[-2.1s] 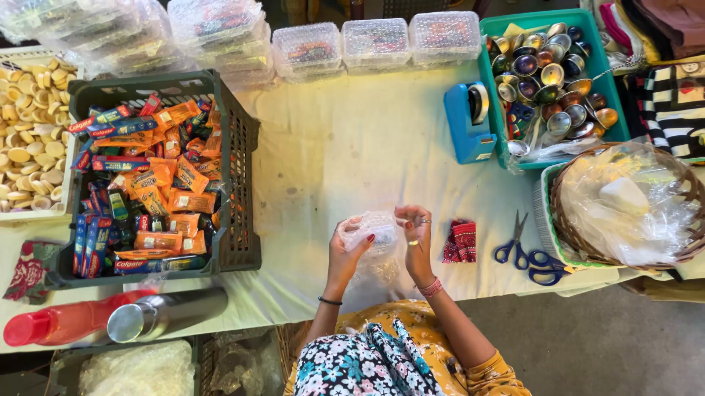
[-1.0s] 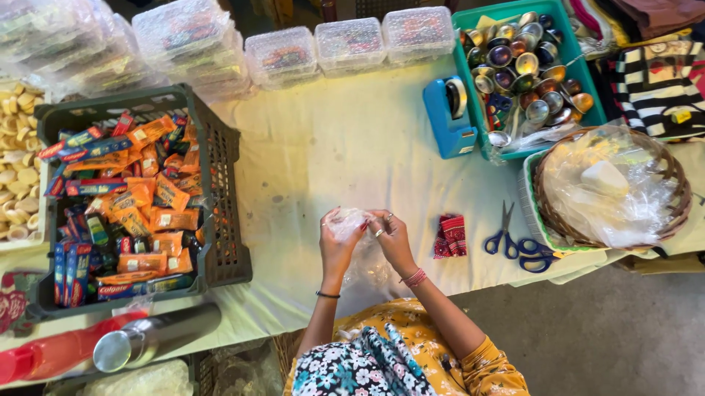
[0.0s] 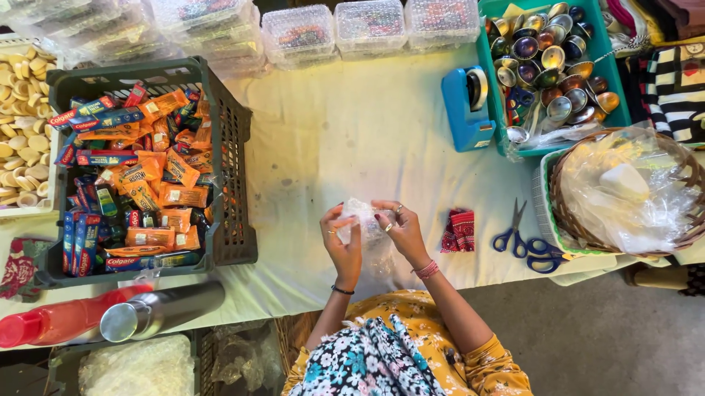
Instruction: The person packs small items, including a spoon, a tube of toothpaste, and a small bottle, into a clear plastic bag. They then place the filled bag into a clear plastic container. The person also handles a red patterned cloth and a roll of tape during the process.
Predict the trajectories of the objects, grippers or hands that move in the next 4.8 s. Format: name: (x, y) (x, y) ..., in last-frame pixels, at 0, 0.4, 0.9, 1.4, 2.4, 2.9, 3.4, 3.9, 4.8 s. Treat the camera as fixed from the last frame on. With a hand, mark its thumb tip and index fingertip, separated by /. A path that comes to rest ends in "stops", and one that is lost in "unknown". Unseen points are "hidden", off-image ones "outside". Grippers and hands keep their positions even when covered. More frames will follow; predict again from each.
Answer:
left hand: (357, 221)/(351, 222) (360, 223)/(364, 215) (364, 219)/(365, 211) (357, 216)/(362, 205) (365, 232)/(370, 227) (362, 223)/(367, 220) (359, 218)/(360, 212) (358, 222)/(361, 215) (364, 230)/(361, 220)
right hand: (378, 217)/(374, 206) (380, 216)/(375, 210) (381, 216)/(378, 207) (381, 224)/(375, 224) (395, 216)/(380, 224) (489, 118)/(496, 115) (497, 123)/(495, 122) (490, 140)/(502, 135) (369, 220)/(378, 211)

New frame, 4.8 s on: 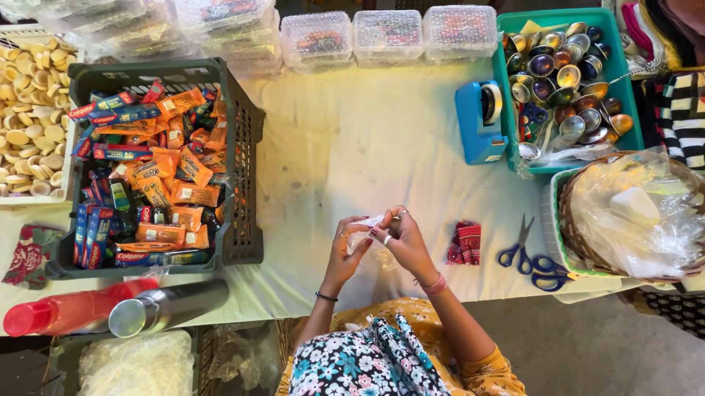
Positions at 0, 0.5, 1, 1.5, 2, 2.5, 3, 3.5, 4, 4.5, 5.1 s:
bubble-wrapped clear plastic container: (368, 234) (366, 238) (368, 236) (372, 230) (367, 225) (386, 219) (372, 236) (375, 239) (381, 243) stops
left hand: (370, 240)/(368, 230) (373, 246)/(369, 232) (375, 250)/(372, 230) (372, 236)/(369, 222) (353, 225)/(339, 209) (359, 254)/(360, 235) (364, 232)/(358, 222) (365, 230)/(363, 228) (376, 227)/(374, 233) (380, 230)/(376, 225) (376, 230)/(374, 225)
right hand: (376, 231)/(386, 222) (376, 240)/(387, 233) (377, 241)/(384, 233) (378, 241)/(389, 236) (410, 216)/(421, 206) (398, 224)/(412, 202) (389, 233)/(390, 206) (391, 237)/(389, 232) (387, 231)/(396, 226) (393, 230)/(400, 216) (400, 232)/(396, 227)

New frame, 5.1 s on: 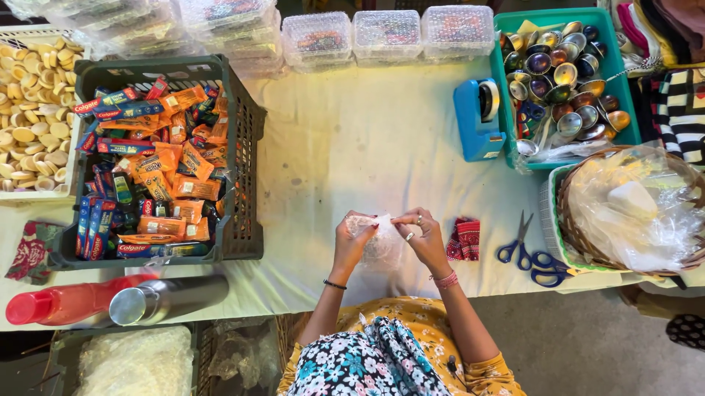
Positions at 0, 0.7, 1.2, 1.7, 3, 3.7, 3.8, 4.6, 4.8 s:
bubble-wrapped clear plastic container: (379, 239) (375, 230) (367, 227) (366, 231) stops
left hand: (374, 226)/(372, 221) (361, 219)/(346, 213) (352, 220)/(348, 208) (364, 220)/(364, 201) (351, 222)/(359, 210) (360, 221)/(354, 217) (361, 220)/(356, 201) (351, 218)/(354, 217) (358, 221)/(357, 212)
right hand: (399, 227)/(395, 223) (387, 215)/(383, 211) (380, 211)/(376, 208) (380, 213)/(376, 211) (372, 228)/(372, 219) (394, 217)/(388, 213) (393, 216)/(387, 215) (386, 212)/(381, 210) (383, 216)/(381, 216)

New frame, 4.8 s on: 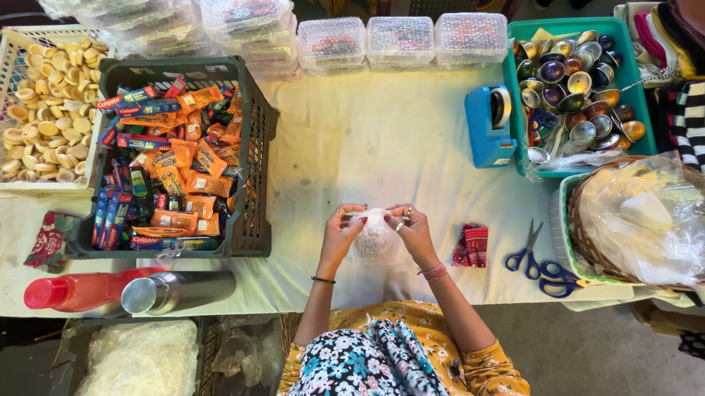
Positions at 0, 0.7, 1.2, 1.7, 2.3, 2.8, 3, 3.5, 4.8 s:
bubble-wrapped clear plastic container: (374, 234) (379, 235) (377, 231) (380, 233) (382, 232) (380, 232) (380, 232) (381, 232) (407, 243)
left hand: (364, 221)/(363, 212) (367, 217)/(372, 218) (361, 220)/(372, 222) (368, 226)/(373, 222) (370, 225)/(373, 220) (370, 225)/(372, 220) (369, 224)/(372, 220) (368, 225)/(371, 220) (403, 250)/(401, 235)
right hand: (388, 218)/(387, 217) (391, 222)/(385, 218) (395, 219)/(386, 224) (415, 202)/(417, 193) (502, 133)/(506, 133) (504, 141)/(505, 137) (508, 137)/(507, 132) (502, 152)/(524, 147) (416, 245)/(426, 240)

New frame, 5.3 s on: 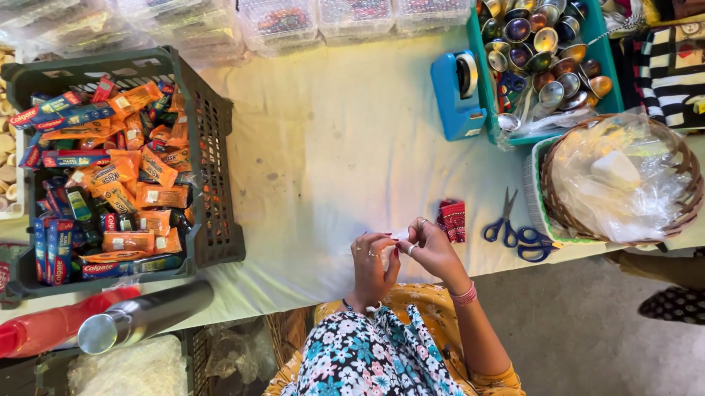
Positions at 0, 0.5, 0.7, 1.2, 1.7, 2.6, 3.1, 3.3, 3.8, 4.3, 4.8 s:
bubble-wrapped clear plastic container: (394, 242) (389, 240) (384, 236) (367, 227) (354, 221) (359, 215) (351, 213) (350, 211) (365, 208) (345, 87) outside
left hand: (396, 252)/(393, 241) (383, 243)/(377, 232) (376, 240)/(370, 230) (352, 226)/(348, 219) (359, 233)/(340, 210) (301, 222)/(313, 209) (320, 227)/(325, 219) (325, 229)/(322, 222) (304, 235)/(297, 227) (299, 239)/(273, 225) (304, 250)/(277, 239)
right hand: (401, 243)/(412, 238) (391, 241)/(413, 248) (388, 239)/(405, 241) (384, 238)/(391, 230) (391, 232)/(396, 220) (387, 243)/(399, 215) (395, 240)/(405, 206) (404, 229)/(400, 210) (397, 234)/(401, 214) (385, 128)/(386, 114) outside

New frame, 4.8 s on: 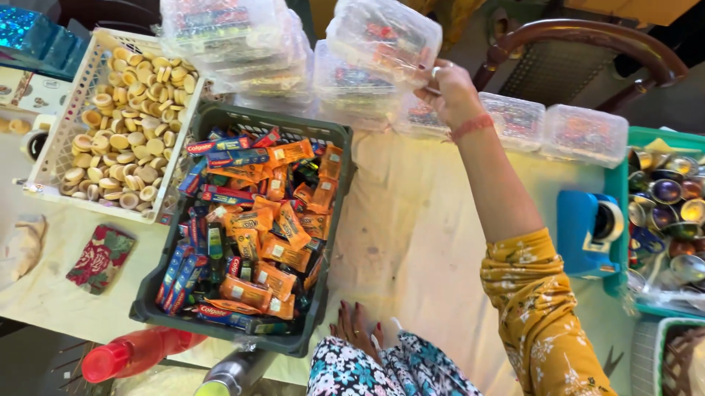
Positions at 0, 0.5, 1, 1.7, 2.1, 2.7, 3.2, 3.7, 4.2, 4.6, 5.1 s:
bubble-wrapped clear plastic container: (383, 40) (352, 43) (352, 49) (356, 54) stops
small shiny metal cup: (631, 276) (631, 276) (631, 276) (631, 276) (631, 276) (629, 273) (644, 277) (464, 302) (465, 306) stops
small dark bottle: hidden hidden hidden hidden hidden hidden hidden (315, 238) (299, 234) (287, 231) (304, 236)
right hand: (425, 71)/(421, 60) (401, 55)/(393, 47) (404, 53)/(419, 60) (491, 289)/(495, 271) (496, 340)/(502, 322) (639, 266)/(657, 259) (638, 273)/(654, 272) (472, 309)/(480, 295) (477, 317)/(483, 306) stops

